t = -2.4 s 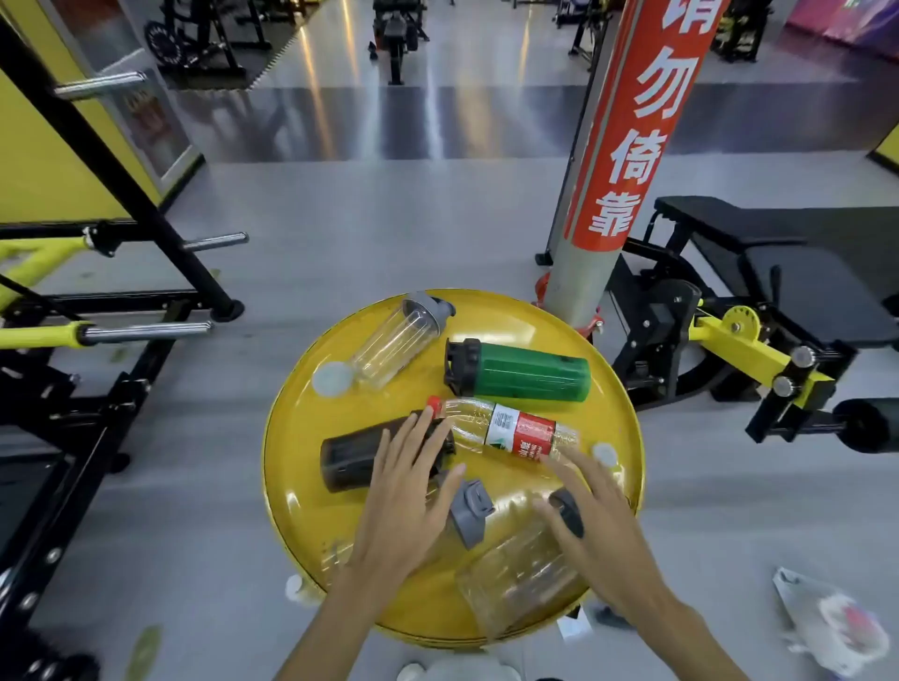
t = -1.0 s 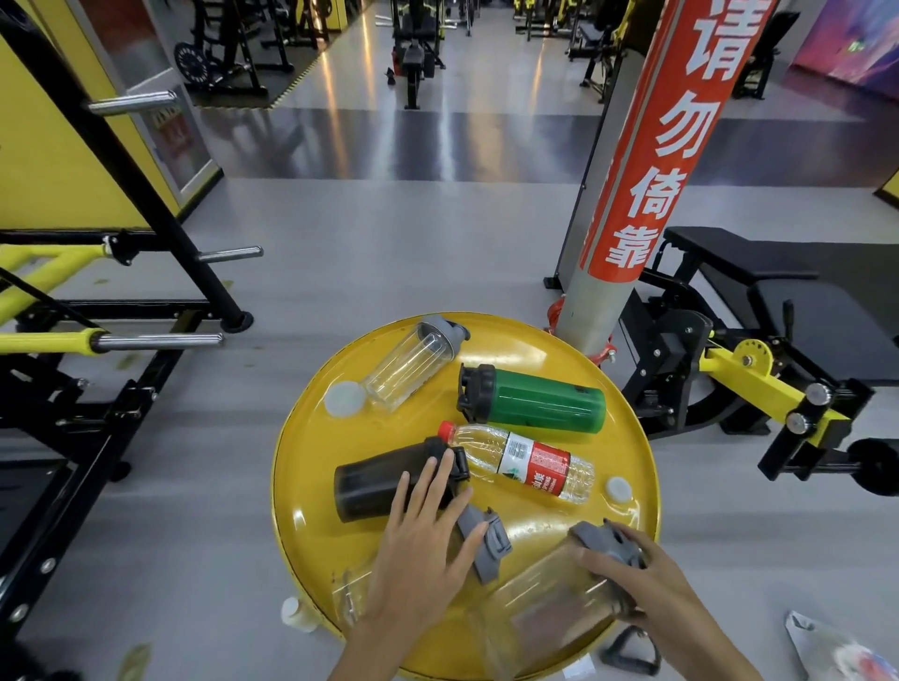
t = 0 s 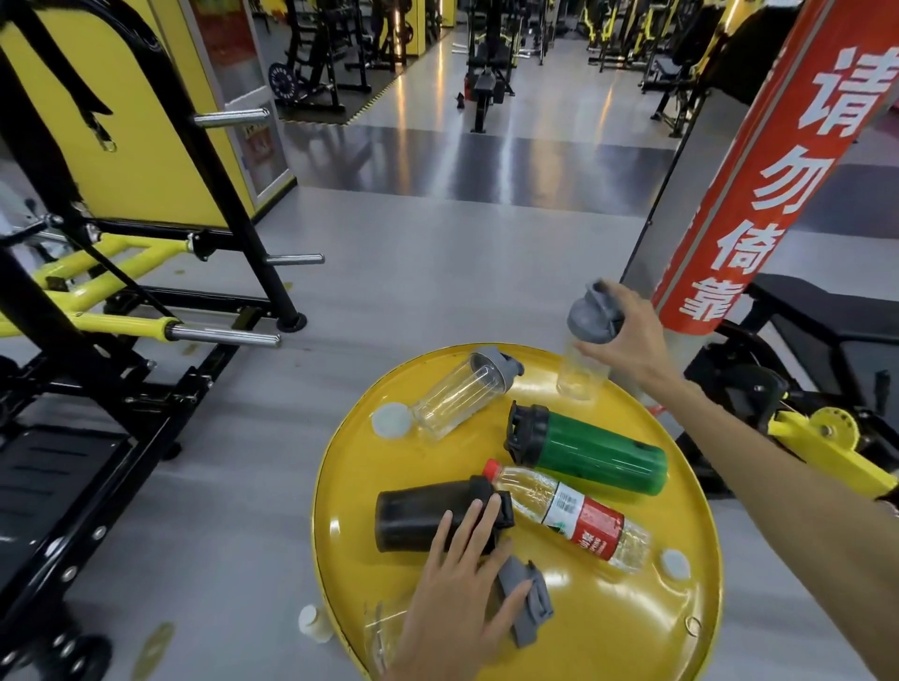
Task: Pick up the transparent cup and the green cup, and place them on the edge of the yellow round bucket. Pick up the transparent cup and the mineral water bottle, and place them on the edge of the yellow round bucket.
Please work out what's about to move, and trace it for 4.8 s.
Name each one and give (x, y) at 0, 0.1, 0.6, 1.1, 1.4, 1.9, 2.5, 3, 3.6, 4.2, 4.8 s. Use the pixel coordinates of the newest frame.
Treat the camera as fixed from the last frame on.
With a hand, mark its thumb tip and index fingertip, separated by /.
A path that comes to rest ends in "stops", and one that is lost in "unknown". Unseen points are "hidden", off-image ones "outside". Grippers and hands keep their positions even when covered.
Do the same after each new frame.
green shaker cup with black lid: (586, 449) (586, 449) (586, 449) (586, 449) (579, 449) (583, 437) (615, 417) stops
small clear shaker cup with gray lid: (468, 392) (468, 392) (468, 392) (468, 392) (468, 392) (468, 392) (468, 392) (468, 392) (472, 384) (473, 384) (504, 355)
left hand: (525, 578)/(511, 542) (524, 578)/(511, 544) (523, 580)/(512, 545) (524, 579)/(513, 543) (524, 579)/(513, 543) (524, 579)/(510, 545) (523, 579)/(510, 545) (526, 579)/(514, 545) (489, 391)/(458, 350) (500, 399)/(469, 359) (533, 360)/(489, 323)
right hand: (575, 347)/(598, 286) (570, 357)/(587, 297) (596, 373)/(605, 302) (556, 376)/(555, 339) (546, 471)/(542, 400) (551, 472)/(553, 407) (595, 436)/(634, 379) (599, 432)/(635, 385) (609, 512)/(644, 485) (544, 478)/(554, 451) (543, 463)/(552, 437)

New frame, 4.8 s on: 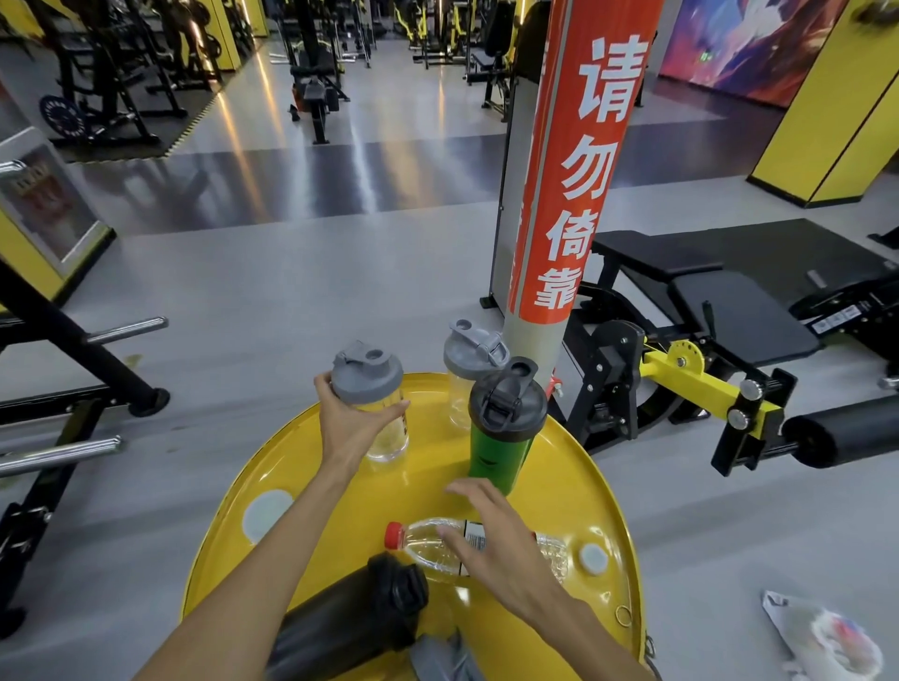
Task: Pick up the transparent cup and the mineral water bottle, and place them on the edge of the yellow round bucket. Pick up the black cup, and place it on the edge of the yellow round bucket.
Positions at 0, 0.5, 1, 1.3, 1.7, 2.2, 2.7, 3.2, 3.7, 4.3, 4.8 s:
small clear shaker cup with gray lid: (375, 403) (394, 397) stops
water bottle with red cap and label: (478, 548) (478, 548) (480, 549) (482, 550) (448, 524) (400, 455) (402, 465) stops
black shaker cup: (348, 621) (348, 621) (348, 621) (348, 621) (357, 633) (355, 643) (355, 644) (352, 651) (358, 643) (355, 608) (353, 604)
left hand: (407, 400)/(349, 373) (431, 396)/(366, 380) (414, 443)/(369, 416) (365, 533)/(355, 520) (363, 575)/(363, 570) (362, 593)/(367, 580) (365, 587)/(369, 596) (375, 605)/(372, 568) outside/(365, 594) (379, 658)/(358, 562) (375, 655)/(352, 560)
right hand: (438, 523)/(442, 485) (439, 515)/(441, 481) (435, 567)/(435, 503) (457, 569)/(442, 511) (434, 552)/(428, 500) (388, 484)/(389, 429) (389, 487)/(395, 423) (396, 501)/(412, 440) (435, 574)/(455, 512) (424, 615)/(423, 556) (415, 642)/(405, 590)

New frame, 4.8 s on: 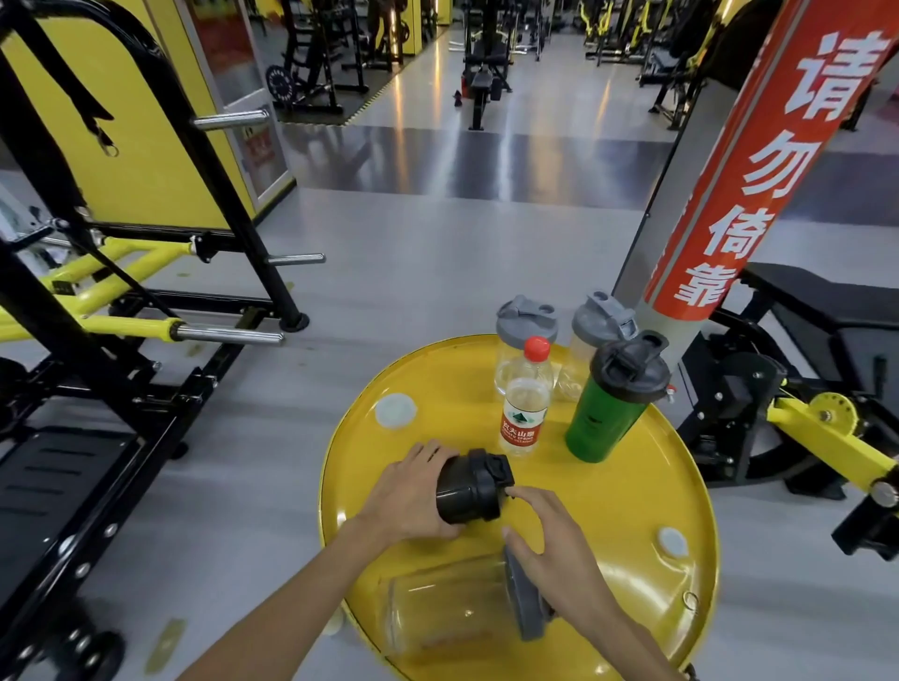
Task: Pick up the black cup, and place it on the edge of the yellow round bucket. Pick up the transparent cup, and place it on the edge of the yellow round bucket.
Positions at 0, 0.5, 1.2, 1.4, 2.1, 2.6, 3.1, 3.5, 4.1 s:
black shaker cup: (452, 490) (427, 337) (455, 361) (455, 361) (456, 354) stops
clear shaker cup with red logo: (466, 607) (460, 613) (459, 604) (457, 607) (459, 620) (456, 606) (436, 450) (439, 416) (439, 412)
left hand: (464, 529)/(460, 456) (452, 360)/(419, 319) (463, 385)/(463, 350) (469, 386)/(457, 349) (436, 443)/(422, 398) (433, 515)/(439, 481) (433, 511)/(412, 472) stops
right hand: (504, 525)/(503, 486) (494, 566)/(481, 528) (490, 581)/(482, 533) (487, 592)/(480, 540) (503, 656)/(461, 558) (494, 634)/(462, 544) (478, 463)/(439, 408) (458, 420)/(436, 382) (434, 409)/(425, 377)

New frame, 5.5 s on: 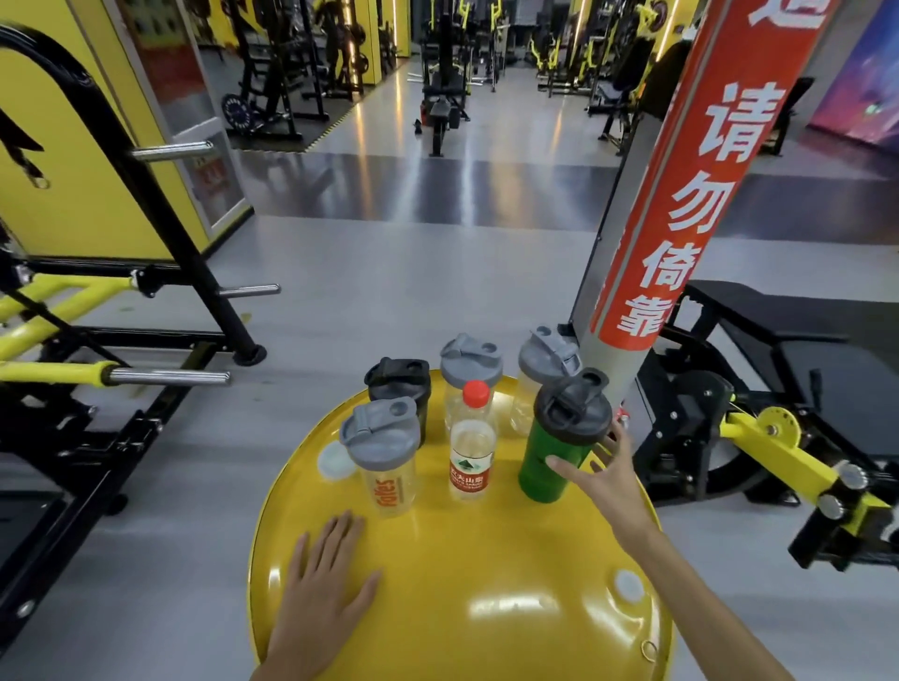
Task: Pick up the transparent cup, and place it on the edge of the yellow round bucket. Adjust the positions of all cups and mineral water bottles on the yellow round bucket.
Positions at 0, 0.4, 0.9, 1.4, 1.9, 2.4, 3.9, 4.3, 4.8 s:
left hand: (376, 573)/(359, 525) (377, 572)/(359, 520) (378, 570)/(360, 520) (379, 574)/(360, 527) (378, 517)/(333, 473) (438, 422)/(412, 367) (440, 425)/(425, 408) stops
right hand: (546, 465)/(594, 415) (534, 465)/(577, 427) (538, 460)/(599, 439) (536, 462)/(597, 441) (557, 479)/(604, 435) (580, 305)/(578, 301) (582, 386)/(521, 357) (545, 385)/(537, 341) (555, 385)/(543, 339)

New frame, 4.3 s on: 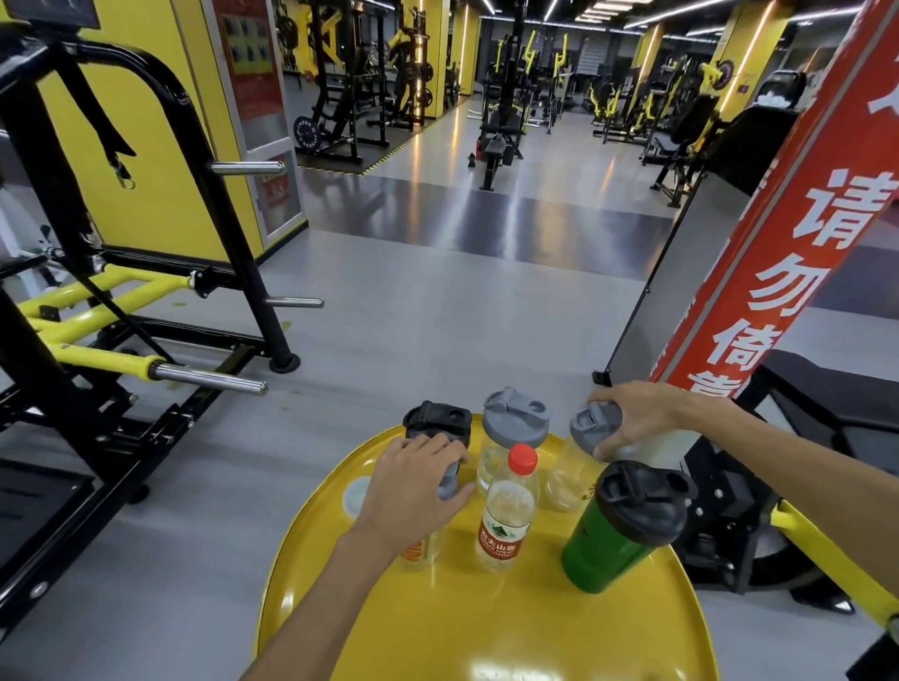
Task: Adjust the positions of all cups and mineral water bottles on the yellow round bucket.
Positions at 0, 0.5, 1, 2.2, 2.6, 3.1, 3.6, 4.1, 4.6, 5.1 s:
large clear shaker cup with gray lid: (584, 455) (595, 454) (596, 455) (610, 469) stops
small clear shaker cup with gray lid: (507, 438) (507, 438) (507, 438) (504, 439) (533, 439) (539, 443) stops
water bottle with red cap and label: (507, 508) (507, 508) (507, 508) (507, 508) (507, 508) (507, 508) (506, 514) (515, 515) (549, 514) (553, 511)
right hand: (594, 456)/(586, 404) (604, 457)/(593, 402) (592, 445)/(589, 380) (503, 445)/(492, 400) (540, 449)/(517, 409) (526, 436)/(508, 388) (494, 517)/(478, 468) (520, 519)/(498, 487) (551, 516)/(526, 482) (572, 482)/(555, 427)

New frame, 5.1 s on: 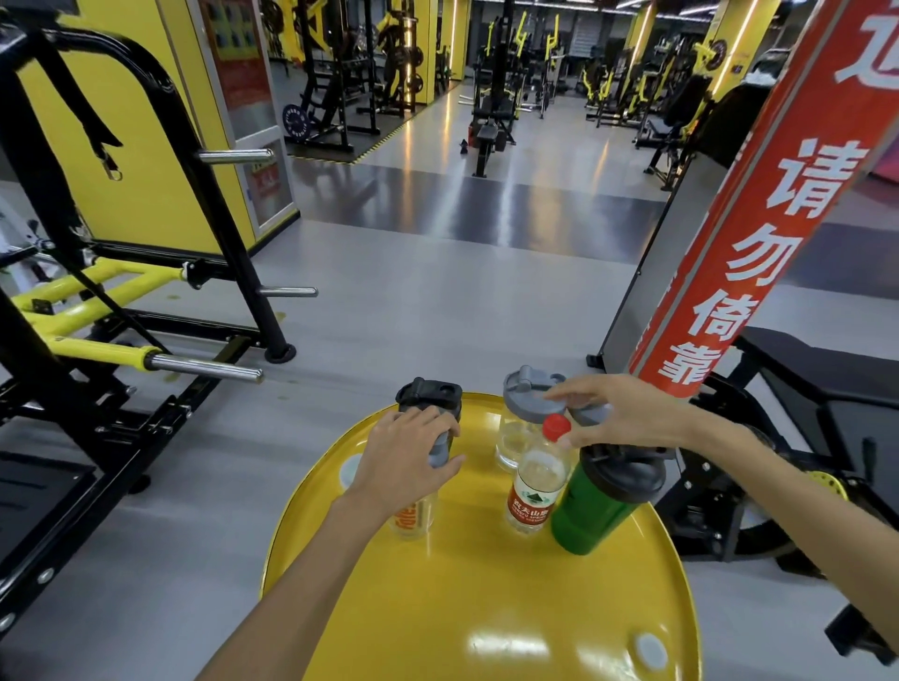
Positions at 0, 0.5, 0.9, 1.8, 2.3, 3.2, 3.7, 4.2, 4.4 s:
green shaker cup with black lid: (604, 494) (605, 491) (610, 486) (615, 479) (614, 491) stops
water bottle with red cap and label: (539, 475) (540, 476) (540, 476) (540, 476) (537, 477) (548, 478) (552, 475) (566, 472) (570, 474)
clear shaker cup with red logo: (416, 479) (418, 479) (417, 480) (415, 480) (416, 479) (415, 480) (415, 479) (465, 469) (498, 469)
left hand: (469, 456)/(456, 436) (468, 457)/(455, 437) (467, 457)/(454, 437) (468, 454)/(455, 435) (467, 456)/(454, 435) (468, 457)/(454, 436) (456, 504)/(459, 419) (476, 500)/(489, 421) (509, 500)/(520, 420)
right hand: (555, 445)/(541, 396) (627, 515)/(601, 425) (634, 508)/(605, 423) (627, 488)/(609, 397) (539, 472)/(517, 423) (561, 479)/(536, 439) (544, 467)/(527, 421) (564, 438)/(562, 397) (572, 443)/(569, 403)

